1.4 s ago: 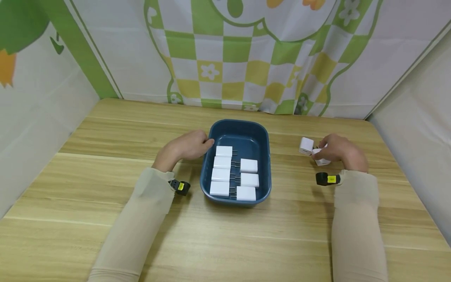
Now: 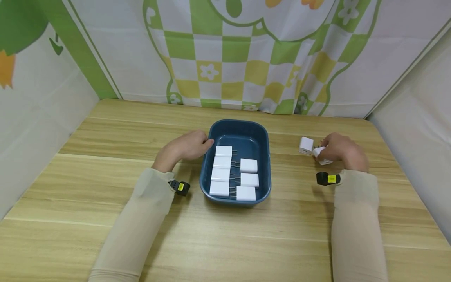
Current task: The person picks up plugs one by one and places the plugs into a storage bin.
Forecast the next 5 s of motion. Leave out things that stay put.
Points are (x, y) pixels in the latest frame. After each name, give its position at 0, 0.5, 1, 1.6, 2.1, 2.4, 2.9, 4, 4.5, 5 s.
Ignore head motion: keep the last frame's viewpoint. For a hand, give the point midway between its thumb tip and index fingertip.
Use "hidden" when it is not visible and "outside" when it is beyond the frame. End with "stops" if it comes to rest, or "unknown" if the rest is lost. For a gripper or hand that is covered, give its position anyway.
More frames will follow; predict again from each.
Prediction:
white plug adapter: (322, 155) (322, 146) (318, 136) (306, 132) (293, 132) (283, 133) (269, 137) (252, 143) (249, 148) (249, 151)
right hand: (311, 153) (313, 145) (307, 137) (293, 132) (280, 132) (270, 133) (258, 136) (242, 143) (241, 148) (241, 150)

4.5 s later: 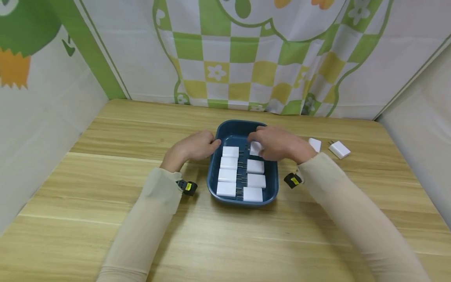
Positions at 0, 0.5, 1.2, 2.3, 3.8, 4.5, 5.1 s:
right hand: (247, 149) (248, 150) (247, 153) (247, 154) (257, 135) (272, 130) (290, 133)

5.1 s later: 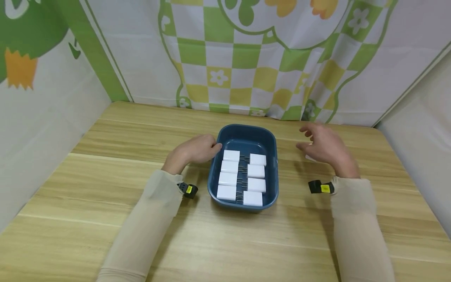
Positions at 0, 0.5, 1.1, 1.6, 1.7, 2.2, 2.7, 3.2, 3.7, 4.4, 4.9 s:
white plug adapter: (309, 157) (309, 157) (312, 150) (309, 154) (309, 155) (307, 157) (305, 156) (306, 157) (307, 152) (306, 144) (303, 141)
right hand: (290, 138) (298, 143) (299, 152) (300, 155) (300, 155) (298, 159) (295, 156) (296, 156) (295, 153) (293, 145) (290, 141)

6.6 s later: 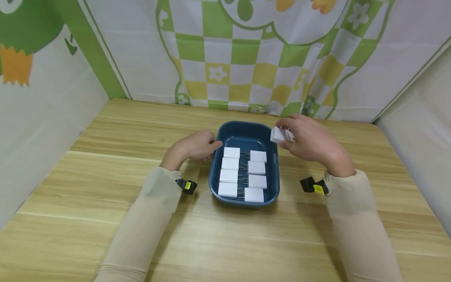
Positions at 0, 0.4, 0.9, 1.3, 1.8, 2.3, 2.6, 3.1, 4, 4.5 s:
white plug adapter: (281, 136) (270, 131) (256, 128) (245, 130) (238, 134) (234, 136) (233, 138) (232, 141) stops
right hand: (271, 136) (261, 132) (247, 129) (236, 131) (231, 135) (227, 137) (226, 139) (227, 142) (229, 143) (230, 144)

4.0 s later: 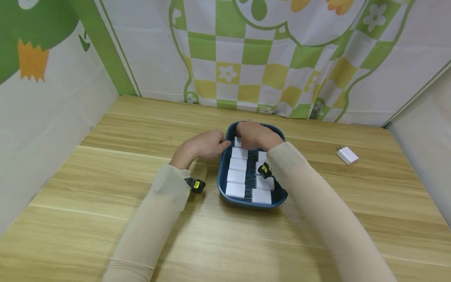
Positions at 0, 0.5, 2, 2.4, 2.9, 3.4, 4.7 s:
right hand: (237, 144) (238, 144) (233, 137) (242, 139) (258, 143) (269, 144) (310, 139)

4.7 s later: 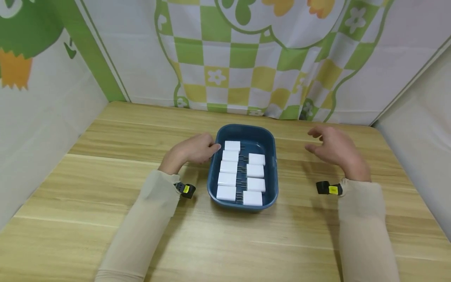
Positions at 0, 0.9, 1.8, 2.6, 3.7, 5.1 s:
white plug adapter: hidden (333, 148) (333, 151) (332, 151) (333, 135) (301, 134)
right hand: (299, 140) (321, 144) (323, 156) (323, 155) (319, 137) (289, 133)

